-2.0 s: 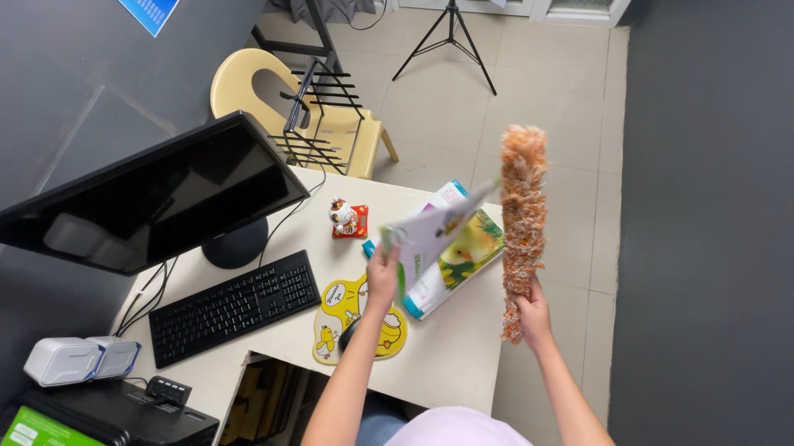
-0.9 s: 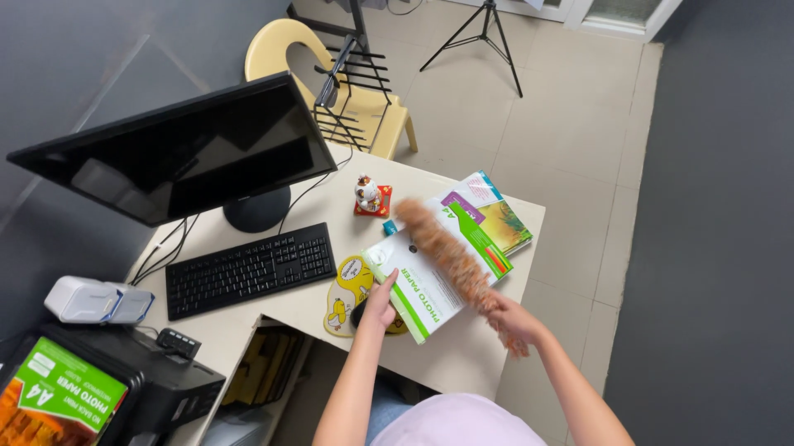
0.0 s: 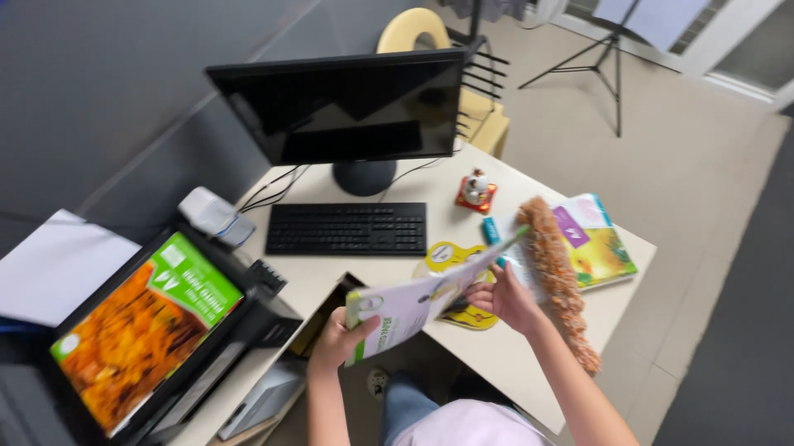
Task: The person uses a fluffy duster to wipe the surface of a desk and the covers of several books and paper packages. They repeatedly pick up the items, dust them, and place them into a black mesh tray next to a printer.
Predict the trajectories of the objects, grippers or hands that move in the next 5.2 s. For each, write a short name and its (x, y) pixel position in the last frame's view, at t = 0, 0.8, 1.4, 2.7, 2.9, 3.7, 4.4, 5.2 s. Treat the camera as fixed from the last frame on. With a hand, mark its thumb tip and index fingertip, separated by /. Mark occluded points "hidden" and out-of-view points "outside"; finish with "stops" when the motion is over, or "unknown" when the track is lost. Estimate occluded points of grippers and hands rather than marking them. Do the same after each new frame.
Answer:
orange fluffy duster: (557, 279) (557, 279) (557, 279) (557, 279) (557, 279) (557, 279) (495, 251) (566, 231)
green and orange photo paper pack: (422, 297) (236, 347) (195, 334) (193, 325) (184, 329) (218, 222) stops
left hand: (375, 322)/(382, 317) outside/(138, 440) outside/(144, 428) (133, 433)/(121, 434) (135, 426)/(116, 430) (367, 299)/(371, 294) (467, 284)/(467, 282) (478, 259)/(465, 245)
right hand: (508, 260)/(477, 260) (312, 301)/(290, 267) (249, 287)/(234, 264) (250, 278)/(237, 251) (244, 291)/(224, 270) (452, 288)/(448, 268) (531, 314)/(517, 283) (566, 299)/(571, 283)

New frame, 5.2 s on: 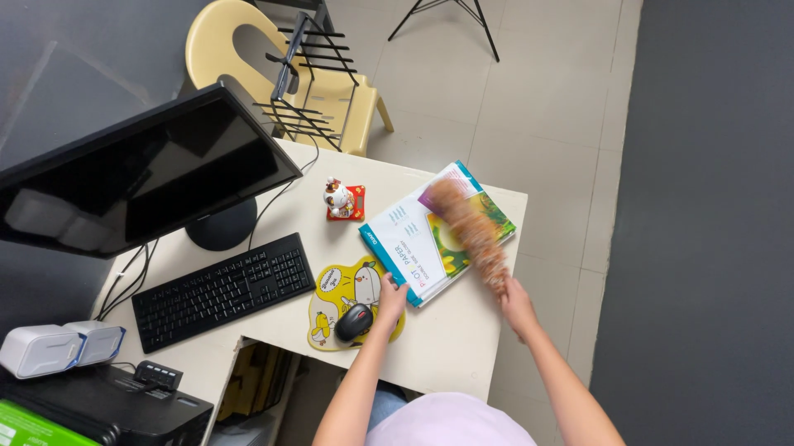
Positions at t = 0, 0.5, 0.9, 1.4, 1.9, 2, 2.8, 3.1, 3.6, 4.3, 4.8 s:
orange fluffy duster: (474, 240) (488, 243) (490, 243) (532, 240) (409, 308) (402, 308) (442, 260) (393, 309) (426, 271) (382, 346) (382, 346)
teal photo paper pack with duckling picture: (437, 233) (445, 231) (447, 229) (459, 225) (406, 230) (400, 227) (383, 271) (391, 271) (350, 331) (298, 417) outside
left hand: (407, 283)/(390, 271) (406, 275)/(394, 267) (408, 278)/(413, 263) (429, 261)/(423, 256) (358, 255)/(373, 255) (348, 265)/(363, 257) (343, 289)/(363, 277) (356, 298)/(368, 288) (321, 322)/(327, 304) outside outside
right hand: (503, 292)/(503, 274) (503, 294)/(503, 278) (504, 293)/(506, 276) (511, 281)/(515, 268) (472, 335)/(452, 326) (470, 332)/(453, 323) (461, 297)/(459, 277) (440, 331)/(425, 320) (449, 295)/(450, 279) (380, 290)/(350, 306) (270, 358)/(252, 375)

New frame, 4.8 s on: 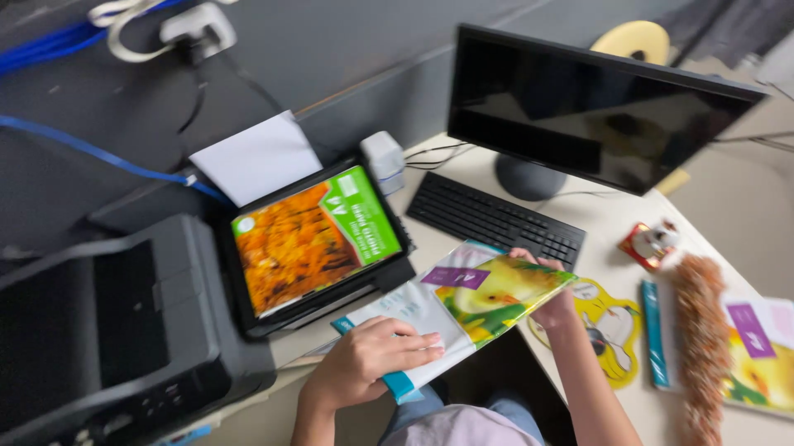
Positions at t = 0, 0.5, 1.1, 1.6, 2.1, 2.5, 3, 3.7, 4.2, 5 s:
orange fluffy duster: (703, 353) (703, 353) (703, 353) (703, 353) (703, 353) (703, 353) (666, 318) (705, 332) (777, 353) (768, 350)
teal photo paper pack with duckling picture: (457, 310) (332, 272) (315, 245) (317, 245) (317, 227) stops
teal photo paper pack with duckling picture: (732, 347) (732, 347) (732, 347) (732, 347) (732, 347) (732, 347) (732, 347) (732, 347) (732, 347) (687, 293)
left hand: (404, 368)/(440, 349) (289, 332)/(289, 318) (264, 309)/(261, 296) (284, 306)/(273, 298) (367, 291)/(361, 278) (480, 304)/(484, 294) (585, 363)/(588, 363) (597, 338)/(595, 330) (609, 323)/(632, 307) (618, 317)/(638, 310)
right hand: (542, 257)/(516, 256) (417, 243)/(404, 225) (386, 237)/(379, 224) (384, 257)/(378, 237) (415, 281)/(406, 252) (538, 315)/(545, 289) (635, 381)/(656, 370) (673, 397)/(687, 384) (720, 405)/(736, 399) (710, 407)/(727, 403)

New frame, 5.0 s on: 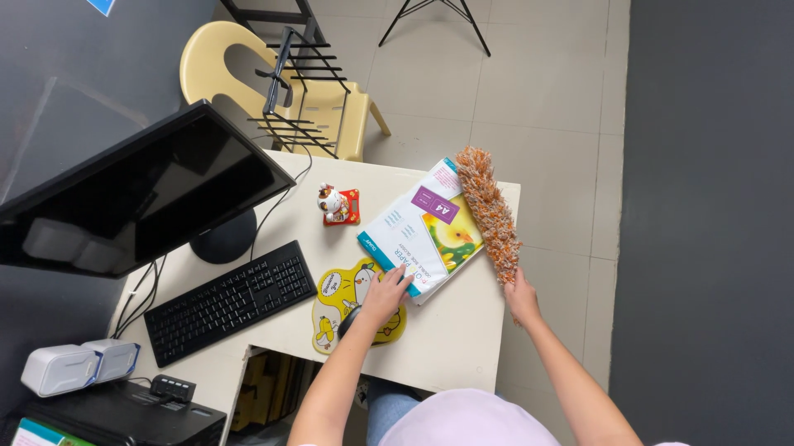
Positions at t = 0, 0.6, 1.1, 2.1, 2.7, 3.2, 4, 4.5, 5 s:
orange fluffy duster: (493, 223) (486, 232) (527, 209) (422, 287) (444, 251) (420, 280) stops
teal photo paper pack with duckling picture: (426, 230) (421, 226) (433, 224) (428, 249) (371, 280) (367, 370) outside outside outside
left hand: (406, 294)/(411, 276) (389, 278)/(403, 256) (385, 239)/(395, 239) (371, 265)/(383, 261) (349, 290)/(357, 284) (309, 432)/(320, 410) outside outside outside
right hand: (510, 282)/(515, 267) (504, 292)/(509, 275) (525, 283)/(521, 269) (467, 317)/(456, 313) (467, 299)/(464, 279) (436, 275)/(407, 290) (240, 395)/(220, 377) outside outside

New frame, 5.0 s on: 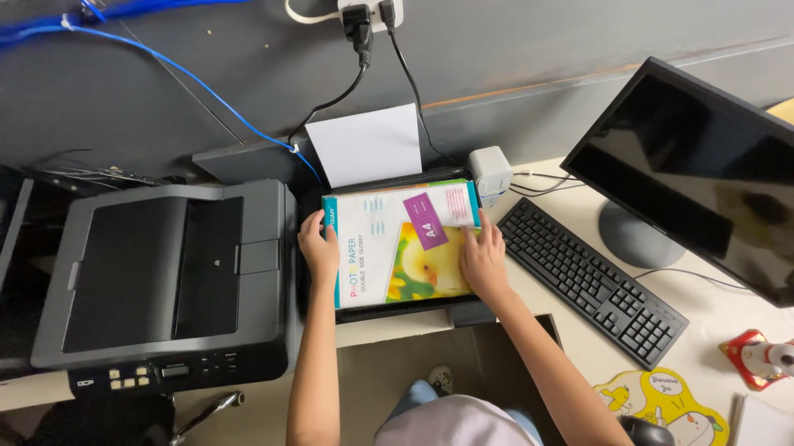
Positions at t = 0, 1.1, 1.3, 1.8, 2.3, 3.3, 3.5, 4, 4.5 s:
orange fluffy duster: outside outside outside (711, 420) (766, 438) outside outside outside outside
teal photo paper pack with duckling picture: (404, 244) (651, 234) stops
left hand: (329, 227)/(322, 211) (589, 320)/(595, 318) (640, 374)/(645, 375) (653, 445)/(656, 432) (682, 444)/(699, 427) outside/(722, 436) outside/(722, 432) (687, 428)/(699, 423) outside/(709, 427)
right hand: (465, 246)/(466, 225) (660, 401)/(691, 384) outside outside outside outside outside outside outside

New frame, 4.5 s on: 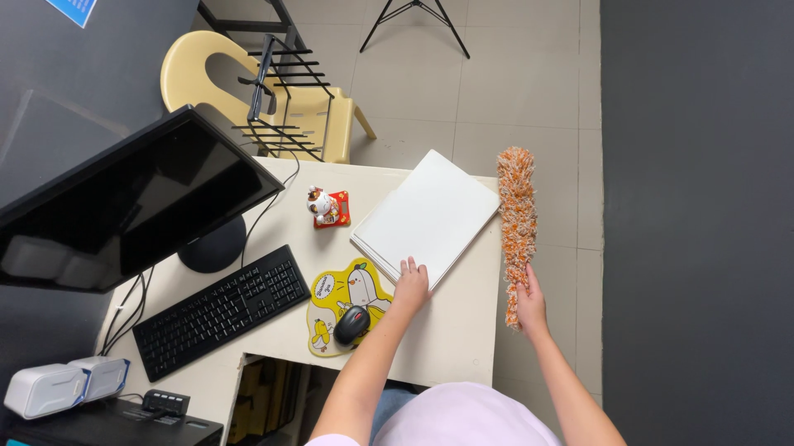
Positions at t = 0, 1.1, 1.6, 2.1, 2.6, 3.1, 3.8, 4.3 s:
orange fluffy duster: (517, 230) (445, 248) (493, 225) (487, 226) (523, 207) (409, 279) (404, 255) (401, 289)
white paper sheet: (426, 221) (426, 221) (426, 221) (426, 221) (414, 214) (409, 230) (381, 265) (263, 294)
left hand: (431, 294)/(418, 269) (420, 297)/(423, 294) (427, 293)/(422, 278) (425, 285)/(424, 274) (388, 253)/(391, 256) (365, 270)/(367, 263) (341, 288)/(346, 289) (240, 367)/(258, 361)
right hand: (518, 282)/(527, 262) (506, 285)/(496, 268) (512, 277)/(515, 256) (507, 278)/(510, 257) (520, 273)/(528, 251) (467, 306)/(450, 290) (455, 296)/(448, 279) (430, 308)/(428, 285)

